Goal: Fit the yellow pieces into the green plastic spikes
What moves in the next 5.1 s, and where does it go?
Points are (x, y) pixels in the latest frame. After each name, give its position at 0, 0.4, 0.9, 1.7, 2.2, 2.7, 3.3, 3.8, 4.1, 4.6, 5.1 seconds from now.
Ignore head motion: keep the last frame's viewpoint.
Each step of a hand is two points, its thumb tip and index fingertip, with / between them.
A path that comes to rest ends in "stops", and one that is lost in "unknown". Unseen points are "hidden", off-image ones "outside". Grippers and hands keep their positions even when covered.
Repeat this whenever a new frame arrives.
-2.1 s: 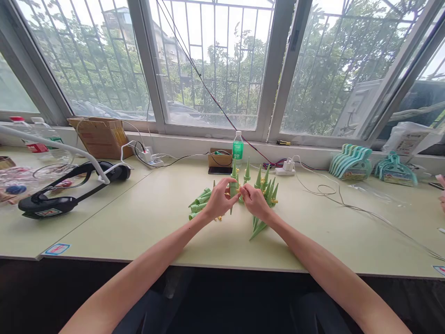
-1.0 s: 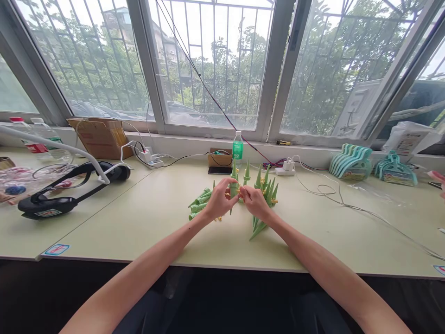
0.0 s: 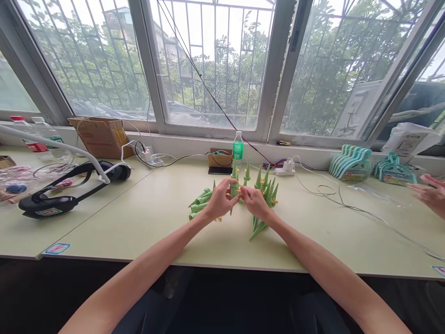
left hand: (240, 195)/(239, 185) (240, 196)/(240, 185) (240, 196)/(239, 185) (240, 196)/(240, 185) (239, 196)/(240, 186) (240, 196)/(240, 187) (239, 195)/(239, 184) (236, 186)/(238, 181) (238, 194)/(241, 186) stops

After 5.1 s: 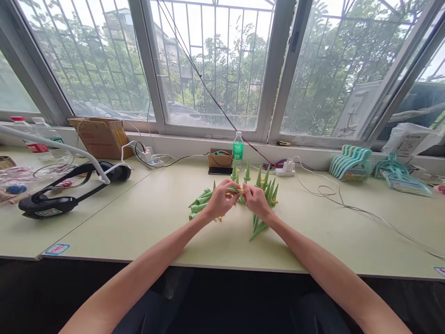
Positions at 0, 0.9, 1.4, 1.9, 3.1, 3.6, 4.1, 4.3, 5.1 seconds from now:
small yellow piece: (241, 190) (239, 195) (238, 200) hidden hidden hidden hidden hidden hidden
left hand: (242, 195)/(241, 192) (240, 199)/(236, 198) (240, 206)/(233, 203) (239, 204)/(231, 199) (231, 181)/(229, 183) (221, 178)/(216, 174) (221, 189)/(219, 186) (221, 190)/(220, 189) (223, 182)/(222, 187)
right hand: (243, 184)/(245, 199) (246, 183)/(250, 198) (247, 183)/(249, 197) (251, 182)/(247, 184) (253, 179)/(250, 184) (249, 182)/(246, 188) (247, 183)/(245, 189) (246, 184)/(245, 190) (238, 192)/(238, 197)

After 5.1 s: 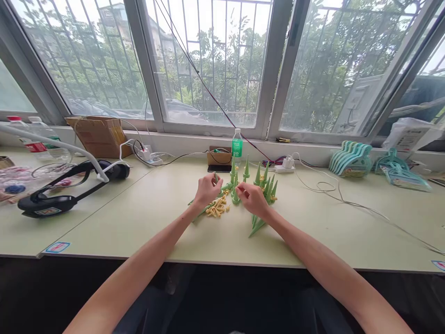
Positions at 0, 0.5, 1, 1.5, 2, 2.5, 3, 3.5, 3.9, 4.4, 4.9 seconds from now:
green plastic spike: (216, 184) (220, 194) (222, 196) (224, 198) stops
small yellow piece: hidden hidden hidden hidden hidden hidden hidden (229, 209) (231, 205) (230, 196) (231, 191)
left hand: (222, 180)/(221, 185) (225, 184)/(223, 189) (227, 185)/(225, 191) (229, 188)/(227, 193) (232, 190)/(229, 194) (231, 185)/(228, 190) (230, 184)/(227, 191) (233, 186)/(226, 195) (234, 187)/(223, 196) (227, 176)/(222, 184) (231, 179)/(220, 192)
right hand: (237, 189)/(237, 195) (231, 199)/(229, 202) (231, 200)/(230, 203) (232, 200)/(231, 205) (230, 207)/(233, 214) (231, 211)/(227, 211) (233, 211)/(229, 213) (233, 210)/(231, 212) (233, 208)/(232, 210) (231, 199)/(230, 200) (234, 193)/(232, 194)

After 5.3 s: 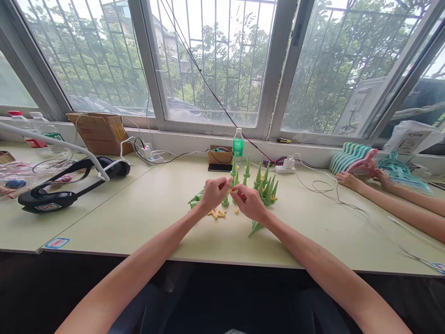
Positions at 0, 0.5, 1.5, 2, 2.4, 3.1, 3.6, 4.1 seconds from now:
green plastic spike: (225, 199) (225, 199) (225, 199) (227, 199) (228, 199) (228, 188) stops
small yellow piece: (232, 190) (232, 190) (240, 184) (239, 184) (238, 185) stops
left hand: (231, 180)/(220, 191) (234, 182)/(220, 193) (228, 175)/(227, 183) (234, 188)/(226, 195) (234, 191)/(224, 197) (231, 178)/(220, 190) (231, 177)/(228, 189) (231, 178)/(221, 189)
right hand: (232, 194)/(232, 194) (231, 193)/(230, 195) (241, 184)/(240, 187) (241, 184)/(240, 188) (240, 185)/(239, 189) (239, 185)/(238, 191) (237, 187)/(237, 194) (237, 188)/(238, 195)

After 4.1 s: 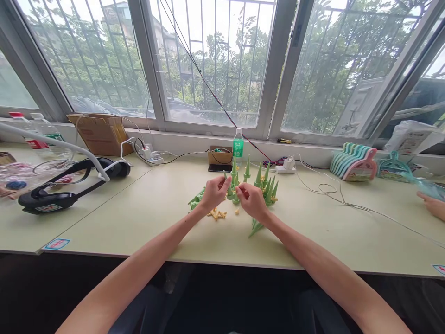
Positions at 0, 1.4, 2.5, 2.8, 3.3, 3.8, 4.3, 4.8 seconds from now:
left hand: (231, 178)/(221, 190) (230, 177)/(233, 183) (238, 186)/(230, 194) (240, 190)/(231, 193) (240, 191)/(233, 190) (239, 192)/(236, 187) (229, 178)/(229, 191) (232, 181)/(232, 201)
right hand: (237, 188)/(238, 196) (241, 185)/(242, 191) (246, 182)/(244, 188) (245, 182)/(244, 188) stops

